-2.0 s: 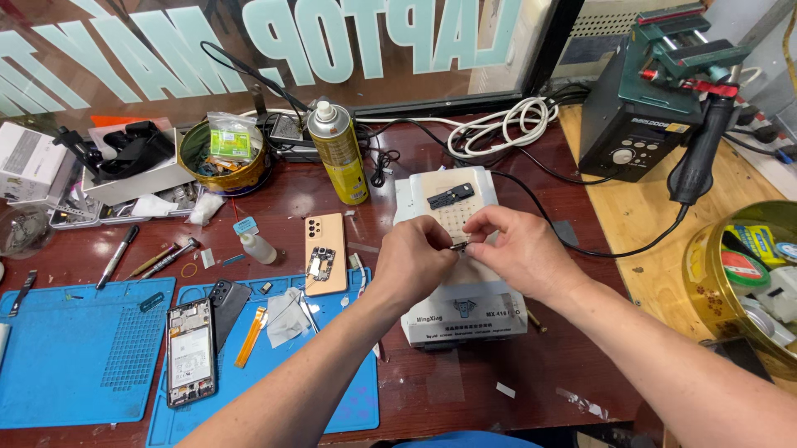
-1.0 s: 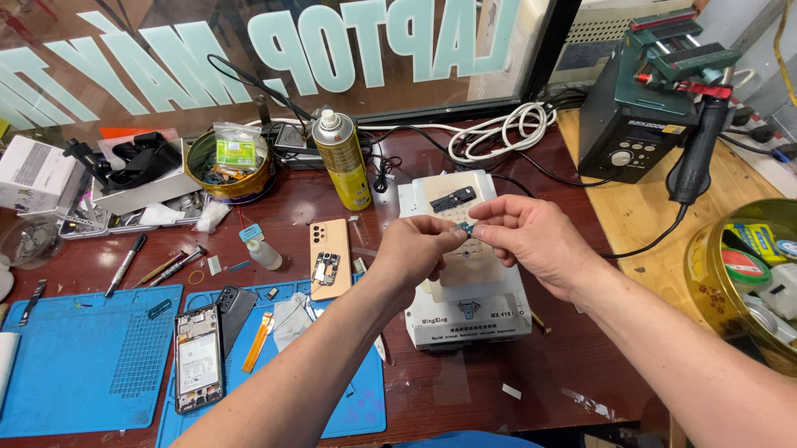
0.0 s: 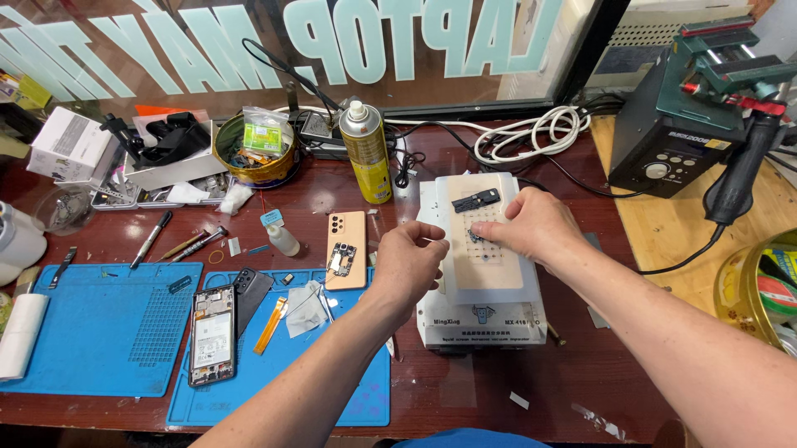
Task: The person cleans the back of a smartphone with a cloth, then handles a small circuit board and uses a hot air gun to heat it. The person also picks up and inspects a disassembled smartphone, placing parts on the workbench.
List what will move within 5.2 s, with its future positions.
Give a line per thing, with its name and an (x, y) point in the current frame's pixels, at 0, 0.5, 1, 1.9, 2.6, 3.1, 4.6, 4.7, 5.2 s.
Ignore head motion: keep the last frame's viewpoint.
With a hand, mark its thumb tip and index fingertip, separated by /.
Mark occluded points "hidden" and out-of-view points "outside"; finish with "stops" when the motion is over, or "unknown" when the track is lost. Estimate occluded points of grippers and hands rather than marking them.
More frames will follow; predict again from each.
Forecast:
left hand: (446, 245)/(445, 241) (449, 258)/(448, 258) (450, 261)/(450, 262) (463, 253)/(470, 243) (469, 250)/(478, 232) (468, 252)/(480, 228) (478, 236)/(477, 229) (481, 238)/(478, 231) (485, 245)/(479, 217)
right hand: (477, 234)/(514, 220) (475, 233)/(513, 221) (481, 229)/(492, 230) (524, 244)/(494, 231) (521, 240)/(500, 229) (510, 244)/(497, 236) (521, 230)/(517, 217) (521, 230)/(517, 219) (510, 243)/(501, 228)

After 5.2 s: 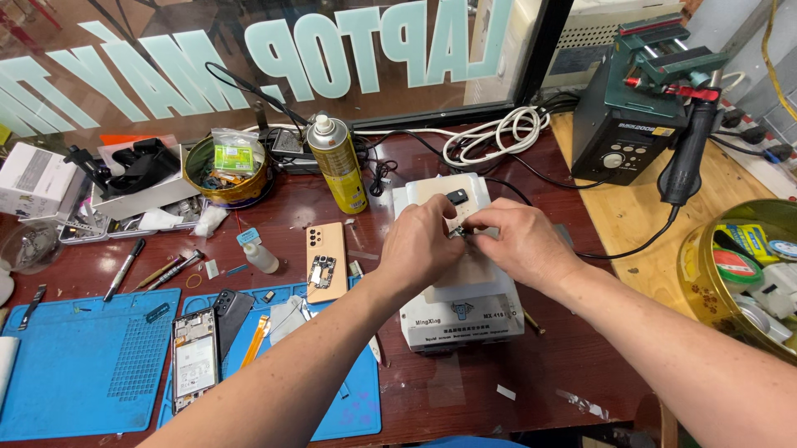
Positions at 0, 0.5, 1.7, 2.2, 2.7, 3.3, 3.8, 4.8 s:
small blue-green circuit board: (458, 231) (460, 266) stops
left hand: (455, 241)/(449, 215) (432, 255)/(432, 243) (435, 302)/(453, 271) (432, 300)/(455, 270) (434, 295)/(454, 271) (416, 262)/(406, 257) (410, 270)/(402, 263) (445, 278)/(435, 237)
right hand: (479, 238)/(469, 225) (476, 260)/(474, 248) (475, 257)/(485, 253) (469, 260)/(484, 260) (466, 261)/(484, 264) (471, 253)/(479, 250) (484, 255)/(486, 252) (476, 263)/(472, 251)

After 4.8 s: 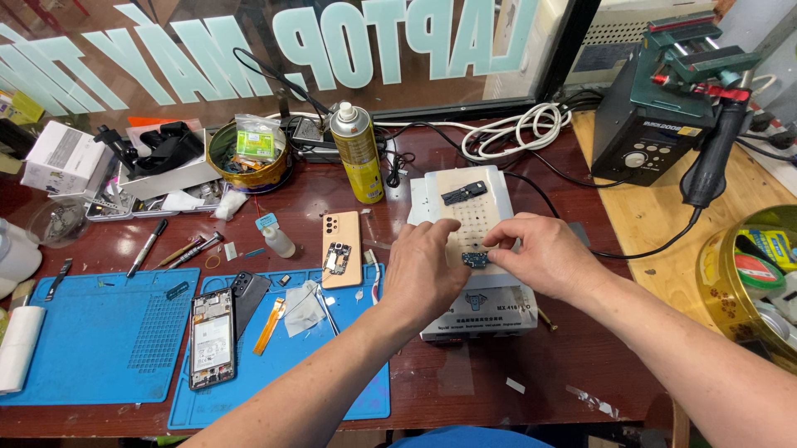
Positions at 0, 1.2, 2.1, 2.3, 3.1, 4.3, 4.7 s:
black plastic phone speaker module: (463, 193) (463, 193) (463, 193) (463, 193) (465, 191) (479, 185) (481, 187)
left hand: (461, 269)/(453, 228) (466, 264)/(465, 254) (467, 263)/(467, 253) (468, 263)/(466, 254) (472, 263)/(466, 257) (463, 180)/(466, 190) (464, 180)/(465, 193)
right hand: (492, 256)/(489, 244) (492, 258)/(489, 252) (495, 259)/(492, 252) (495, 258)/(491, 251) (485, 183)/(479, 161) (496, 170)/(486, 169) (492, 172)/(485, 168)

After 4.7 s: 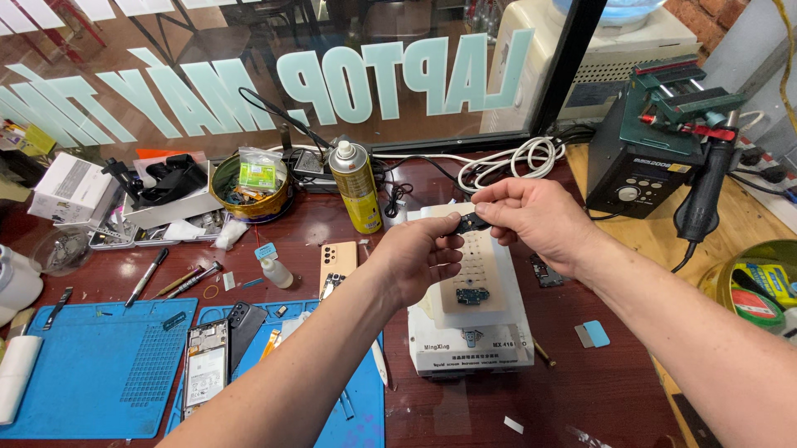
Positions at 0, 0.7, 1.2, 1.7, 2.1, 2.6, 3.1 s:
black plastic phone speaker module: (471, 223) (467, 209) (455, 201) (472, 196) (482, 194) (466, 210) (459, 233)
left hand: (455, 216)/(456, 228) (458, 199)/(435, 196) (432, 254)/(446, 241) (442, 274)/(447, 272) (445, 252)/(449, 226) (449, 212)/(451, 201) (440, 244)/(449, 234)
right hand: (481, 209)/(476, 204) (472, 219)/(472, 206) (470, 213)/(472, 205) (488, 203)/(488, 195) (503, 198)/(494, 195) (491, 210)/(485, 211) (473, 240)/(473, 232)

